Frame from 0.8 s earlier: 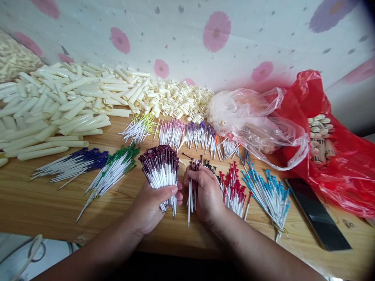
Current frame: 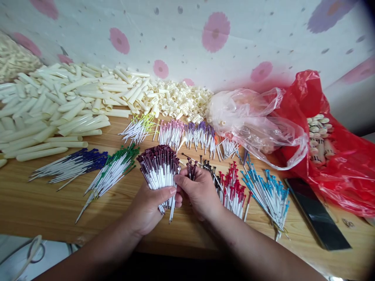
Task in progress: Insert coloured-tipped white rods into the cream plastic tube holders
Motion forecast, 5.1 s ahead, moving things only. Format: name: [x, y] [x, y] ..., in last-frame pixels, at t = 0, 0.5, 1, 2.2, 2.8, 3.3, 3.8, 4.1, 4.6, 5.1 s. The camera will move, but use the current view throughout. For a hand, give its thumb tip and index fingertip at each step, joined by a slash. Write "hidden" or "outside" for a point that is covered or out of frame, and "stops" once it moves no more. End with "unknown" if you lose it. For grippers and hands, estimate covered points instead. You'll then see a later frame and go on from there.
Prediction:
small bunch of maroon-tipped white rods: [191, 176] [195, 176] [196, 177] [199, 178] [192, 180] [192, 178] [194, 177] [192, 177] [195, 177] [195, 177]
left hand: [179, 190]/[177, 179] [179, 188]/[176, 183] [180, 195]/[180, 187] [179, 191]/[177, 184] [178, 187]/[177, 185] [179, 187]/[177, 182] [180, 186]/[178, 184] [180, 186]/[178, 179] [178, 189]/[177, 189] [181, 192]/[179, 191]
right hand: [173, 175]/[183, 178] [193, 163]/[191, 167] [176, 174]/[184, 177] [197, 166]/[198, 175] [186, 167]/[185, 170] [180, 168]/[185, 173] [186, 161]/[185, 169] [176, 169]/[184, 174] [181, 165]/[185, 172] [178, 172]/[185, 175]

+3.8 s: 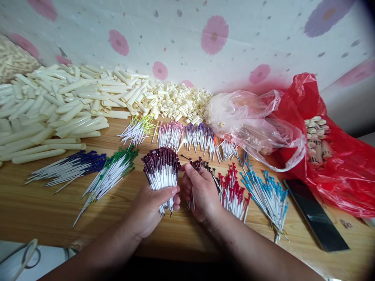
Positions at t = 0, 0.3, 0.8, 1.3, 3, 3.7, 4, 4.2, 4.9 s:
right hand: [186, 163]/[185, 171] [175, 171]/[184, 176] [181, 167]/[185, 174] [178, 175]/[184, 177] [184, 166]/[186, 175] [176, 173]/[182, 179] [186, 167]/[188, 174] [189, 167]/[190, 175] [184, 164]/[188, 172]

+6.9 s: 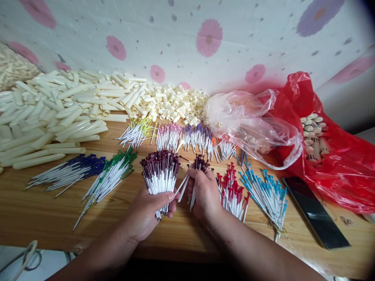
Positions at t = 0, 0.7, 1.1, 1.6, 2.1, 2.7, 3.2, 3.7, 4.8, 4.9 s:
small bunch of maroon-tipped white rods: [196, 178] [190, 180] [193, 178] [204, 175] [191, 180] stops
right hand: [189, 169]/[194, 174] [172, 177]/[178, 176] [180, 173]/[185, 181] [200, 162]/[201, 168] [176, 169]/[181, 178] [177, 170]/[180, 179] unknown

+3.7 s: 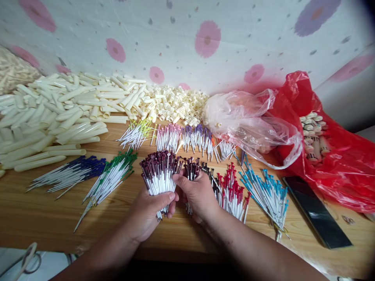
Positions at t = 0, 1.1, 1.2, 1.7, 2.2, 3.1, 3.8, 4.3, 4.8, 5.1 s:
small bunch of maroon-tipped white rods: [191, 180] [190, 181] [191, 181] [198, 177] [192, 181] [196, 179] [193, 181] [202, 177] [191, 182] [192, 182]
left hand: [177, 195]/[175, 194] [178, 193]/[175, 192] [179, 194]/[175, 192] [177, 194]/[173, 195] [175, 192]/[171, 191] [176, 194]/[174, 196] [177, 196]/[175, 201] [176, 196]/[174, 200] [175, 196]/[173, 202] [176, 198]/[177, 198]
right hand: [173, 175]/[180, 179] [173, 174]/[179, 179] [173, 174]/[181, 180] [190, 166]/[193, 174] [176, 171]/[181, 177] [187, 168]/[192, 178] [177, 172]/[182, 179] [196, 166]/[197, 173] [174, 174]/[180, 178] [175, 175]/[181, 182]

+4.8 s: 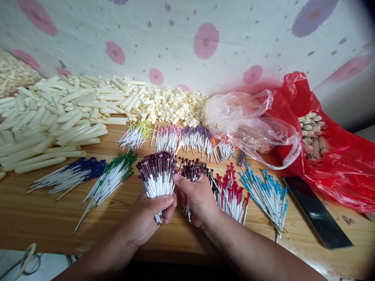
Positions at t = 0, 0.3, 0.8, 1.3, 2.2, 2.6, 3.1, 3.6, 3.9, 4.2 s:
left hand: [174, 197]/[173, 203] [175, 199]/[176, 199] [176, 198]/[174, 195] [176, 197]/[174, 196] [177, 197]/[175, 194] [177, 197]/[175, 193] [178, 199]/[173, 197] stops

